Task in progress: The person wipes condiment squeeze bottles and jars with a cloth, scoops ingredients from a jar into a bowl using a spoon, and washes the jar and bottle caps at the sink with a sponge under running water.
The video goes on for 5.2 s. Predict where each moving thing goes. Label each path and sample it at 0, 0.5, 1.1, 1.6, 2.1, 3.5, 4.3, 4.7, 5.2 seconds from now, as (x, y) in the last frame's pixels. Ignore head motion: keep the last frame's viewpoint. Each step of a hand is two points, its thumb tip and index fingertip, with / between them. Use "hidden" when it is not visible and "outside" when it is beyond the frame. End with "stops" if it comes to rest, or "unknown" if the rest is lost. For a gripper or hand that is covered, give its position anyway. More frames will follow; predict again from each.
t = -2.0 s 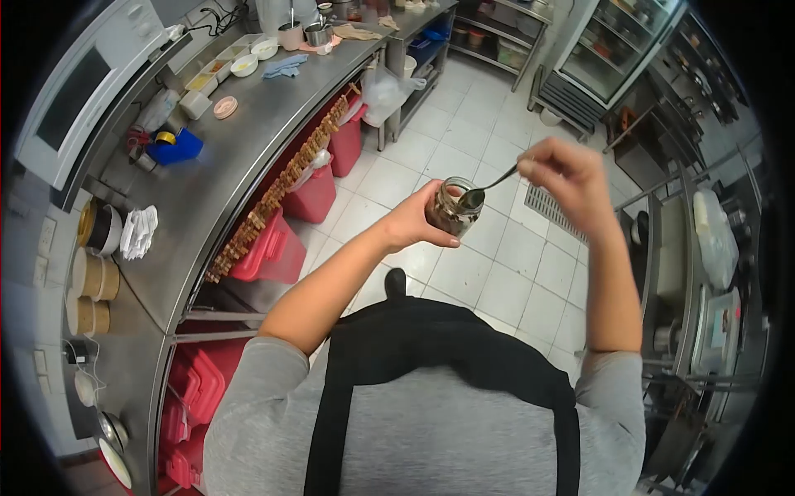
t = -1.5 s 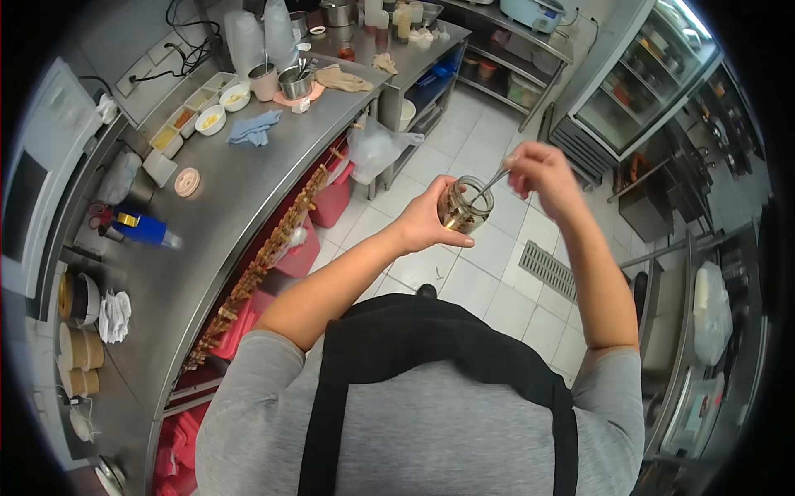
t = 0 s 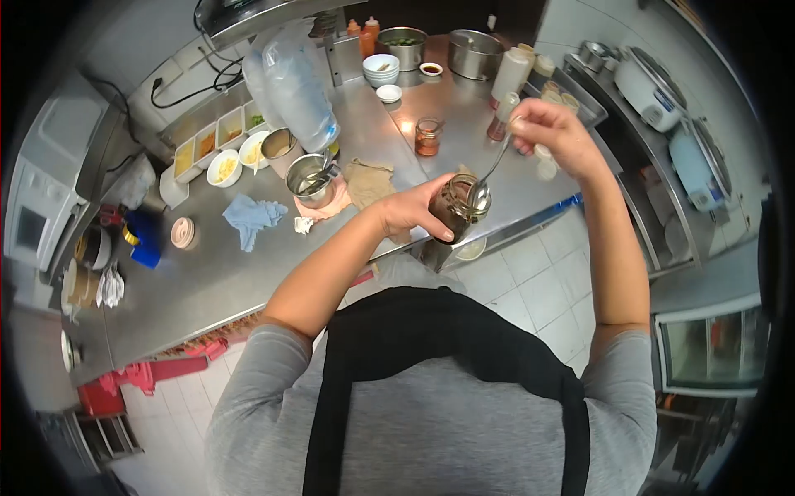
glass jar: (458, 206) (477, 168) (465, 155) (463, 149) (452, 136) (355, 190) (271, 229) (221, 270) (209, 255)
metal spoon: (493, 167) (485, 127) (472, 103) (473, 117) (467, 96) (360, 141) (256, 170) (297, 171) hidden
left hand: (449, 240)/(471, 188) (480, 197)/(481, 143) (479, 174)/(468, 137) (480, 170)/(460, 126) (481, 158)/(444, 116) (386, 202)/(336, 179) (295, 237)/(245, 221) (236, 264)/(205, 270) (268, 225)/(245, 209)
right hand: (513, 124)/(512, 129) (479, 98)/(486, 104) (467, 73)/(472, 79) (463, 89)/(469, 94) (465, 66)/(470, 71) (358, 99)/(364, 104) (277, 161)/(270, 152) (301, 151)/(295, 146) (366, 205)/(356, 183)

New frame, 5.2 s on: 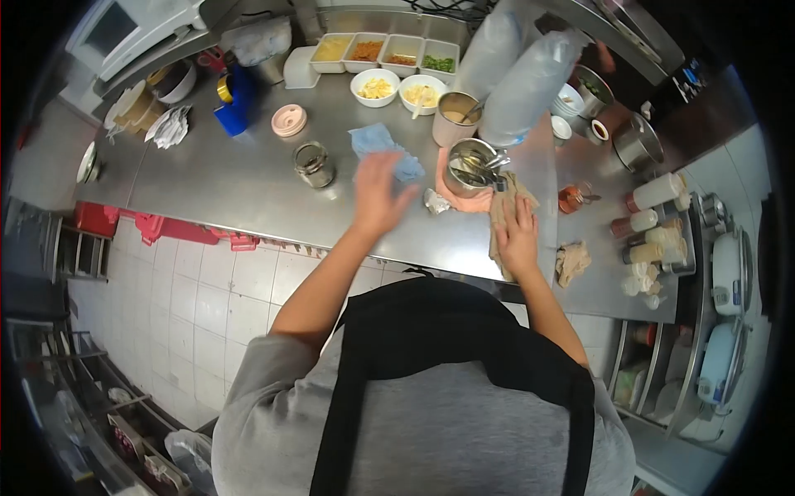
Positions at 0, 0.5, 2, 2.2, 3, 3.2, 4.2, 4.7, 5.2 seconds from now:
glass jar: (313, 165) (313, 165) (313, 165) (313, 165) (313, 165) (313, 165) (313, 165) (319, 166) (366, 199)
blue cloth: (380, 146) (380, 149) (543, 209) (489, 212) (528, 264) (544, 234) (536, 151) stops
large tan cloth: (509, 217) (513, 229) (560, 183) (522, 190) (546, 243) (541, 259) (547, 162) stops
white bowl: (568, 99) (568, 99) (568, 99) (568, 99) (568, 99) (568, 99) (580, 84) (516, 234) (454, 237)
left hand: (415, 188)/(401, 157) (390, 158)/(392, 141) (461, 247)/(460, 243) (442, 241)/(438, 236) (431, 258)/(430, 247) (427, 254)/(426, 243) (345, 196)/(290, 190) (345, 171)/(305, 157) (378, 209)/(358, 172)
right hand: (503, 227)/(509, 201) (517, 232)/(516, 213) (559, 213)/(566, 186) (523, 214)/(515, 194) (547, 281)/(549, 255) (570, 240)/(566, 217) (597, 89)/(590, 83) (533, 264)/(533, 258) (488, 173)/(494, 165)

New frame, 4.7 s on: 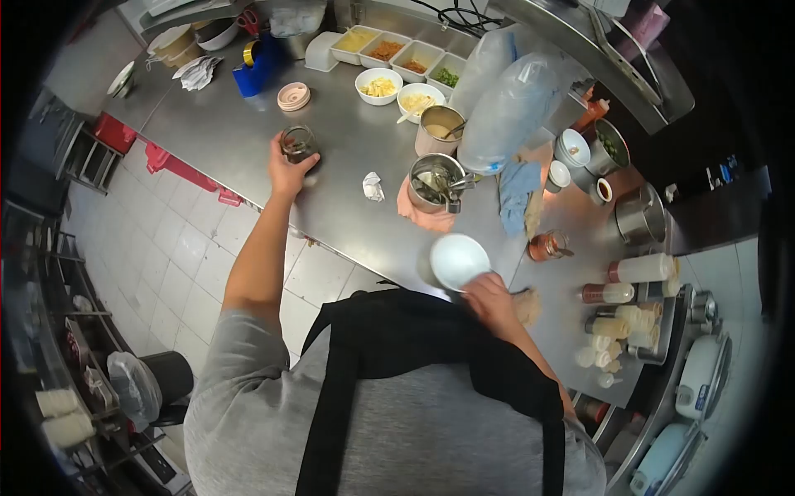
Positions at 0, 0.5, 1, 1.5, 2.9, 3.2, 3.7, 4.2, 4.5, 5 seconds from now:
glass jar: (297, 145) (308, 185) (342, 192) (368, 207) (393, 241) (408, 245) (415, 246) (414, 247) (401, 251) (401, 251)
metal spoon: hidden hidden (464, 189) (431, 237) (421, 248) (423, 255) (441, 257) (426, 252) (426, 256) (411, 254)
white bowl: (460, 262) (395, 244) stops
left hand: (317, 155)/(287, 133) (320, 196)/(304, 157) (330, 204)/(347, 169) (371, 228)/(367, 179) (374, 257)/(407, 223) (385, 250)/(426, 229) (392, 250)/(433, 231) (388, 245)/(433, 231) (376, 248)/(422, 236) (376, 252)/(419, 233)
right hand: (466, 297)/(467, 290) (446, 192)/(456, 186) (492, 204)/(492, 193) (443, 258)/(443, 250) (427, 268)/(424, 259) (423, 270)/(426, 265) (447, 263)/(450, 259) (432, 255)/(426, 251) (433, 260)/(428, 254) (417, 255)/(416, 251)

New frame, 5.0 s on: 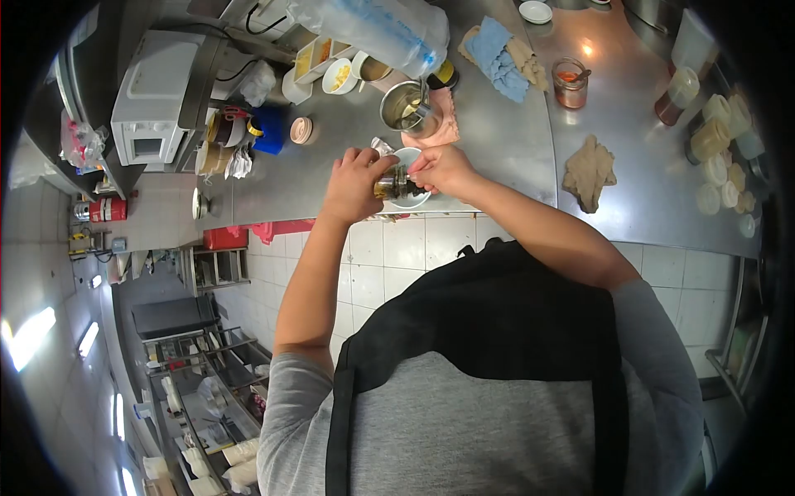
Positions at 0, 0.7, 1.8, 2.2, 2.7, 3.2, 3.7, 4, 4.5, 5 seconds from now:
glass jar: (391, 184) (387, 183) (385, 181) (384, 183) (385, 183) (382, 184) (373, 183) (367, 186) (332, 180) (328, 177)
metal spoon: (409, 180) (411, 179) (422, 176) (420, 176) (408, 186) (418, 183) (418, 185) (425, 182) (389, 113) hidden
left hand: (375, 197)/(396, 160) (368, 195)/(393, 165) (365, 195)/(390, 162) (364, 194)/(387, 162) (367, 200)/(388, 163) (364, 202)/(383, 165) (358, 199)/(370, 162) (363, 202)/(356, 165) (347, 179)/(317, 178) (346, 187)/(310, 173)
right hand: (413, 178)/(414, 174) (422, 180)/(420, 176) (441, 175)/(440, 173) (441, 176)/(438, 174) (427, 186)/(426, 183) (440, 184)/(440, 180) (442, 184)/(439, 181) (443, 184)/(441, 180) (395, 102)/(393, 97) (429, 171)/(437, 164)

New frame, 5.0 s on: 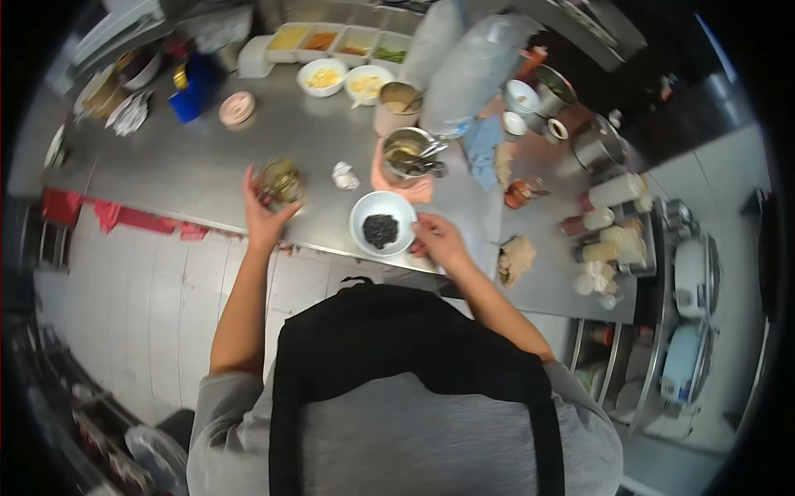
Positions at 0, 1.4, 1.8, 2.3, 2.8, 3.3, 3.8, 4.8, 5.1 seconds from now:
glass jar: (280, 184) (431, 268) (480, 301) (581, 330) (590, 296) (593, 392) (579, 485) outside outside
white bowl: (383, 224) (486, 220) (466, 170) (466, 170) (466, 170) hidden hidden hidden hidden
left hand: (299, 205)/(255, 168) (445, 284)/(418, 242) (474, 320)/(492, 278) (584, 350)/(579, 313) (592, 312)/(590, 281) (584, 400)/(603, 384) (573, 489)/(583, 482) outside outside
right hand: (413, 225)/(412, 219) (506, 224)/(502, 223) (552, 281)/(554, 265) (510, 472)/(516, 467) (541, 462)/(546, 456) (551, 469)/(552, 468) outside outside outside

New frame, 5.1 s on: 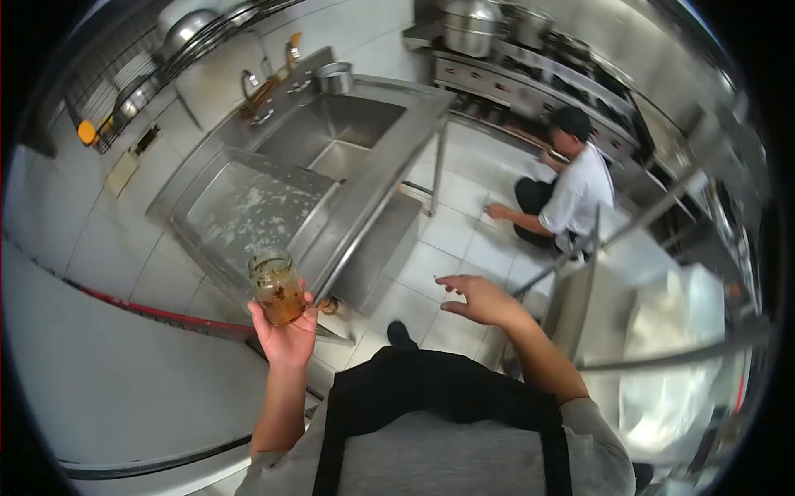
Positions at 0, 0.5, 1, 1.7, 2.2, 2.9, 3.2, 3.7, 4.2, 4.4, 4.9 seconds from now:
glass jar: (277, 289) (259, 145) (299, 101) (320, 96) (314, 117) (308, 128) (318, 131) (318, 121) (321, 123) (318, 120) (325, 117)
green and blue sponge: hidden hidden hidden (330, 79) (323, 84) (350, 80) (390, 98) (400, 106) (395, 109) (394, 108) (347, 90)
left hand: (248, 302)/(279, 276) (236, 152)/(256, 144) (280, 104)/(296, 102) (321, 95)/(309, 90) (297, 117)/(310, 116) (293, 129)/(299, 132) (307, 137)/(317, 133) (306, 124)/(318, 120) (304, 129)/(317, 124) (304, 123)/(314, 124) (308, 111)/(315, 121)
right hand: (445, 308)/(440, 282) (367, 124)/(362, 114) (312, 75)/(309, 75) (335, 81)/(327, 78) (327, 83)/(322, 87) (351, 69)/(344, 74) (394, 90)/(382, 96) (406, 99)/(393, 104) (402, 101)/(389, 107) (398, 98)/(388, 107) (354, 86)/(346, 88)

